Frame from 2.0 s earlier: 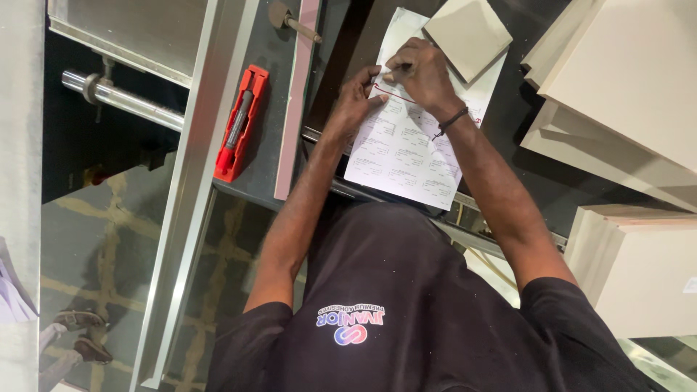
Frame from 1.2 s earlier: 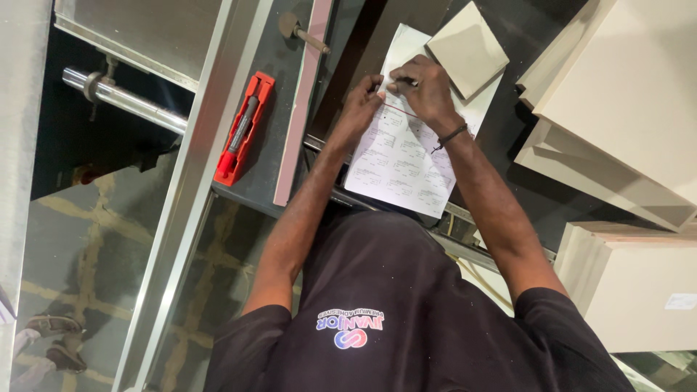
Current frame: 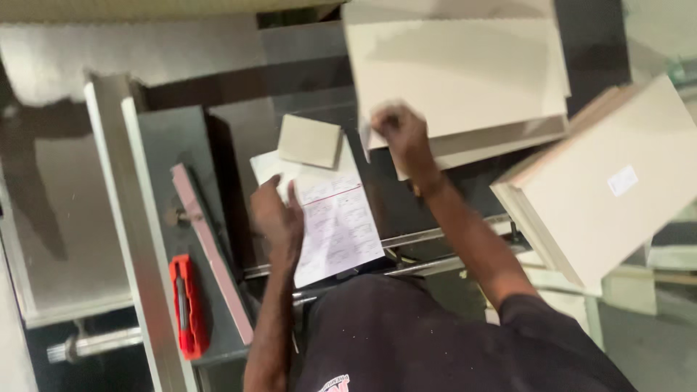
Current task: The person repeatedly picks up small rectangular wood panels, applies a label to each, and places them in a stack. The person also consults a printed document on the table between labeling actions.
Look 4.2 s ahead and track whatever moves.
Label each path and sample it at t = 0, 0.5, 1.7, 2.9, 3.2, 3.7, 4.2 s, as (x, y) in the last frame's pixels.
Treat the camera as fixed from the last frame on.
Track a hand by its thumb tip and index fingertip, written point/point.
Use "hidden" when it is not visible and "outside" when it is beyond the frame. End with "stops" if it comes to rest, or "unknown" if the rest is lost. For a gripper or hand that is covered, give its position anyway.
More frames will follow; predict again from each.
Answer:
beige rectangular wood panel: (457, 60) (444, 69) (449, 66) (468, 155) (564, 206) (598, 193) (610, 192)
small white label: (370, 131) (468, 25) (448, 66) (494, 155) (592, 209) (625, 193) hidden
left hand: (293, 180)/(281, 174) (359, 117)/(351, 120) (367, 111)/(356, 113) (402, 203)/(394, 187) (490, 221)/(477, 202) (466, 224)/(463, 213) (299, 207)/(270, 205)
right hand: (369, 124)/(373, 125) (490, 5)/(478, 4) (430, 82)/(454, 33) (503, 232)/(510, 213) (581, 275)/(583, 259) (634, 238)/(624, 229) (359, 223)/(371, 190)

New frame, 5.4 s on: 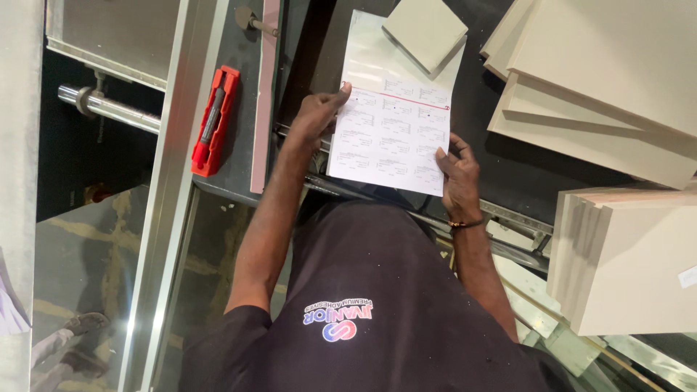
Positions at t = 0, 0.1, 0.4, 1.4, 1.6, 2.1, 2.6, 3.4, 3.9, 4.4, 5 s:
beige rectangular wood panel: (615, 60) (615, 60) (615, 60) (615, 60) (615, 60) (615, 60) (648, 60) (635, 62) (635, 61) (643, 52) (532, 89)
small white label: (401, 88) (401, 88) (401, 88) (391, 82) (391, 83) (528, 53) outside (633, 29) (639, 25) (636, 24) (514, 88)
left hand: (350, 88)/(342, 103) (351, 81)/(356, 99) (366, 76)/(372, 82) (373, 76)/(375, 67) (373, 74)/(376, 70) (366, 68)/(350, 48) (513, 42)/(494, 36) (519, 43)/(499, 33) (521, 49)/(501, 39) (529, 31)/(496, 23) (423, 72)/(416, 67)
right hand: (436, 151)/(446, 135) (436, 152)/(446, 136) (419, 116)/(422, 106) (386, 85)/(390, 77) (386, 86)/(390, 82) (533, 43)/(540, 45) outside (598, 44)/(623, 32) (604, 27)/outside (527, 83)/(523, 65) (483, 146)/(487, 140)

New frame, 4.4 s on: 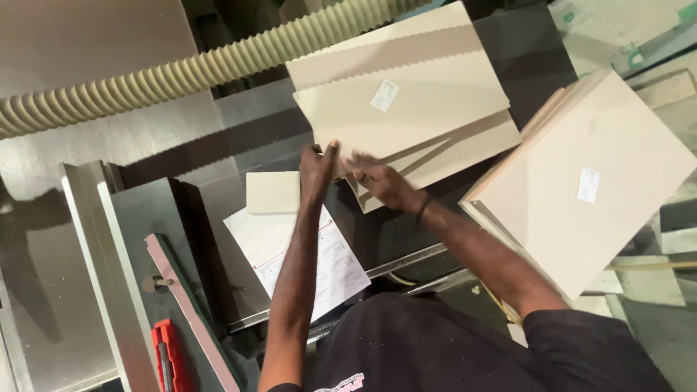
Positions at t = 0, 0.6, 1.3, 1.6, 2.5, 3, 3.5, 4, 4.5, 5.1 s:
beige rectangular wood panel: (401, 105) (360, 168) (542, 190) (606, 184) (590, 184) stops
small white label: (384, 95) (356, 174) (553, 195) (612, 187) (589, 193) stops
small white label: hidden hidden hidden hidden (320, 214) (320, 214) (320, 214) (321, 212) (342, 199) (455, 22)
left hand: (335, 140)/(320, 146) (298, 209)/(299, 204) (484, 244)/(475, 252) (561, 247)/(540, 271) (334, 297)/(327, 282) (316, 301)/(313, 294) (337, 292)/(330, 283) (318, 248)/(304, 238) (309, 234)/(301, 219) (361, 187)/(349, 170)
right hand: (357, 170)/(349, 160) (375, 220)/(379, 210) (575, 254)/(578, 233) (664, 235)/(654, 237) (330, 204)/(334, 193) (334, 200)/(331, 189) (331, 202)/(328, 187) (332, 200)/(331, 196) (377, 178)/(361, 188) outside

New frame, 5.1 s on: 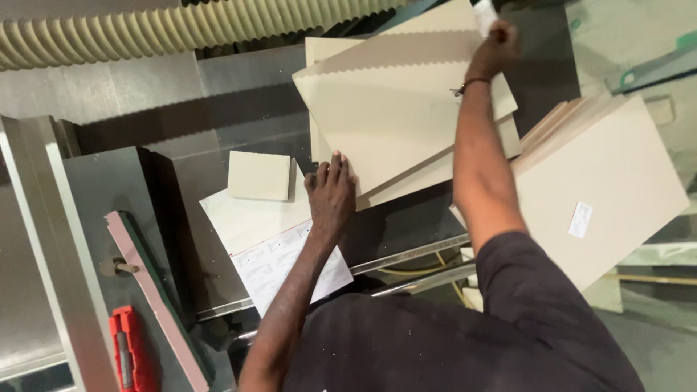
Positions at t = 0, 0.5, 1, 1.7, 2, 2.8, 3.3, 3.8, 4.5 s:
white printed label sheet: (277, 244) (277, 244) (277, 244) (277, 244) (277, 244) (277, 244) (277, 244) (277, 244) (285, 229)
beige rectangular wood panel: (405, 98) (405, 98) (405, 98) (405, 98) (420, 96) (385, 149) (471, 202) (598, 205) (524, 241)
small white label: (485, 16) (398, 98) (397, 81) (400, 100) (400, 101) (374, 149) (447, 207) (592, 206) hidden
left hand: (352, 178)/(343, 159) (364, 167)/(351, 144) (365, 145)/(349, 119) (323, 117)/(319, 107) (334, 73)/(325, 80) (285, 156)/(287, 151) (335, 225)/(332, 207) (509, 199)/(491, 184) (273, 272)/(245, 266)
right hand: outside (414, 89)/(416, 84) (391, 97)/(411, 70) (341, 152)/(347, 119) (385, 171)/(389, 154) (380, 197)/(391, 188) (457, 269)/(468, 249) (588, 263)/(588, 259) (350, 270)/(345, 243)

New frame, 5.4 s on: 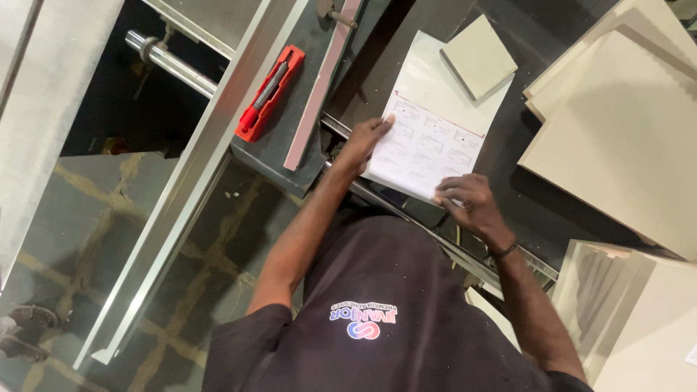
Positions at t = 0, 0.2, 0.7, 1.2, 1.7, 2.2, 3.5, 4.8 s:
white printed label sheet: (440, 120) (435, 121) (435, 121) (435, 119) (435, 122) (434, 123) (435, 124) (425, 128)
small white label: (407, 110) (407, 110) (402, 104) (399, 102) (400, 101) (400, 102) (399, 106) outside
left hand: (390, 120)/(394, 121) (401, 120)/(401, 102) (401, 124)/(403, 101) (399, 130)/(402, 108) (398, 131)/(400, 110) (397, 131)/(399, 109) (396, 105)/(400, 114) (499, 175)/(521, 152)
right hand: (437, 198)/(438, 193) (427, 146)/(426, 136) (402, 108)/(404, 97) (400, 110)/(401, 103) (397, 110)/(398, 103) (398, 108)/(402, 104) (400, 115)/(399, 115) outside

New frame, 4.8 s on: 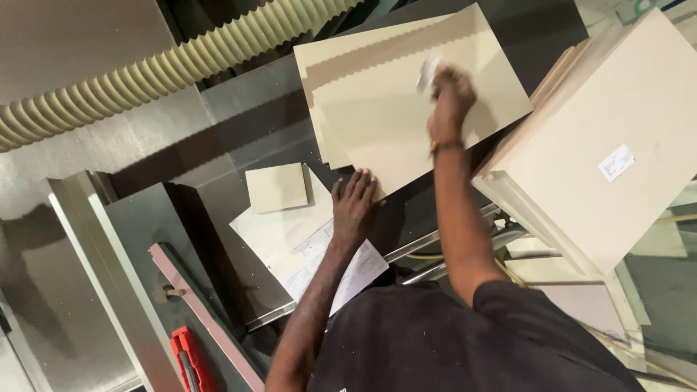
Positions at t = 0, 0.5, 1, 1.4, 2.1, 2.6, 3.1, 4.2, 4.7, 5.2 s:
beige rectangular wood panel: (419, 107) (419, 107) (419, 107) (422, 104) (371, 169) (500, 195) (620, 154) (585, 201) stops
small white label: (429, 74) (407, 109) (401, 117) (403, 110) (343, 175) (488, 206) (641, 146) hidden hidden hidden
left hand: (383, 201)/(373, 178) (382, 200)/(372, 178) (384, 201)/(374, 178) (370, 175)/(359, 178) (313, 235)/(317, 223) (393, 244)/(390, 224) (571, 191)/(547, 204) (300, 304)/(313, 290) (296, 254)/(306, 242) (290, 249)/(304, 241)
right hand: (439, 60)/(444, 60) (404, 116)/(413, 102) (381, 119)/(402, 81) (388, 183)/(385, 159) (380, 220)/(383, 202) (558, 267)/(562, 238) (674, 199)/(648, 184) (377, 262)/(374, 260) (320, 237)/(309, 227) (309, 237)/(306, 232)

